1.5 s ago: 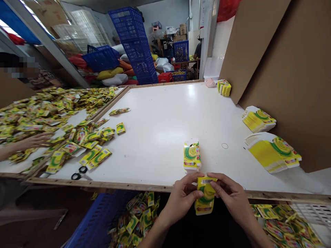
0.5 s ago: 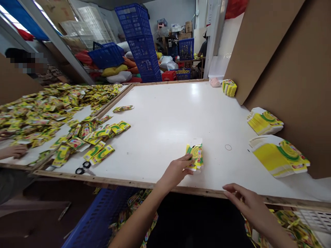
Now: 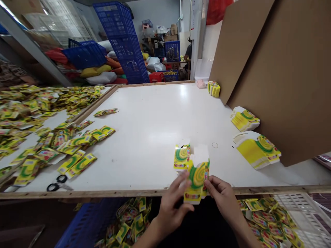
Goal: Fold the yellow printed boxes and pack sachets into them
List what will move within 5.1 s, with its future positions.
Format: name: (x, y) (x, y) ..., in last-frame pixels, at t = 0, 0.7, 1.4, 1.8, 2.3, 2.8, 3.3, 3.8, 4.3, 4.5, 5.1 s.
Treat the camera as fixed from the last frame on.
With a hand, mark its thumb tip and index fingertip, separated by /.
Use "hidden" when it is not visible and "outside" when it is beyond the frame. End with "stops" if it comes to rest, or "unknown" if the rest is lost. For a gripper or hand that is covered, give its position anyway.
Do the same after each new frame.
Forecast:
yellow printed box: (197, 179) (184, 202) (189, 188) (195, 208) (194, 203) (193, 201) (193, 197) (207, 200) hidden hidden hidden
yellow printed box: (182, 156) (182, 156) (182, 156) (182, 156) (182, 156) (182, 156) (182, 156) (182, 156) (184, 155) (188, 158) (181, 188)
left hand: (192, 204)/(193, 183) (181, 197)/(191, 190) (187, 185)/(187, 173) (191, 204)/(188, 186) (191, 198)/(190, 182) (191, 197)/(191, 178) (191, 196)/(191, 179) (206, 199)/(208, 183) (182, 169)/(187, 162) (182, 177)/(192, 172) (177, 185)/(189, 178)
right hand: (202, 181)/(200, 188) (195, 190)/(188, 188) (195, 182)/(193, 189) (198, 186)/(195, 190) (201, 186)/(193, 186) (196, 194)/(192, 181) (199, 183)/(193, 178) (214, 188)/(211, 189) (215, 195)/(212, 194) (204, 174)/(199, 179) (191, 189)/(191, 195)

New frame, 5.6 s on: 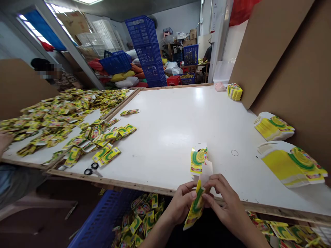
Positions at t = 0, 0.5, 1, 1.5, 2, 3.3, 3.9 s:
yellow printed box: (197, 200) (200, 190) (208, 187) (213, 203) (212, 197) (301, 242) hidden
yellow printed box: (199, 159) (199, 159) (199, 159) (199, 159) (199, 159) (201, 158) (218, 181)
left hand: (197, 193)/(207, 185) (198, 185)/(203, 177) (202, 190)/(195, 168) (208, 202)/(202, 176) (206, 198)/(209, 181) (199, 174)/(202, 159) (205, 203)/(210, 188)
right hand: (206, 193)/(203, 190) (208, 190)/(207, 176) (215, 186)/(213, 174) (219, 186)/(213, 181) (213, 192)/(208, 181) (279, 209)/(272, 200) (225, 185)/(216, 186)

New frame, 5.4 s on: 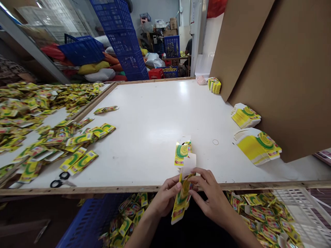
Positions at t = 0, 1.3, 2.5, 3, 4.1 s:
yellow printed box: (182, 196) (182, 184) (193, 195) (193, 190) (197, 193)
left hand: (184, 185)/(192, 178) (183, 176)/(188, 168) (192, 200)/(186, 171) (193, 192)/(192, 171) (197, 193)/(196, 174)
right hand: (194, 190)/(188, 185) (193, 177)/(190, 167) (199, 177)/(195, 178) (196, 183)/(192, 171) (204, 177)/(198, 175)

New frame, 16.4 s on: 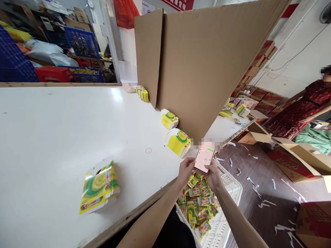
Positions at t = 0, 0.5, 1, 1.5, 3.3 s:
right hand: (204, 166)/(206, 157) (202, 165)/(205, 156) (199, 166)/(204, 155) (198, 169)/(203, 157) (199, 165)/(200, 157)

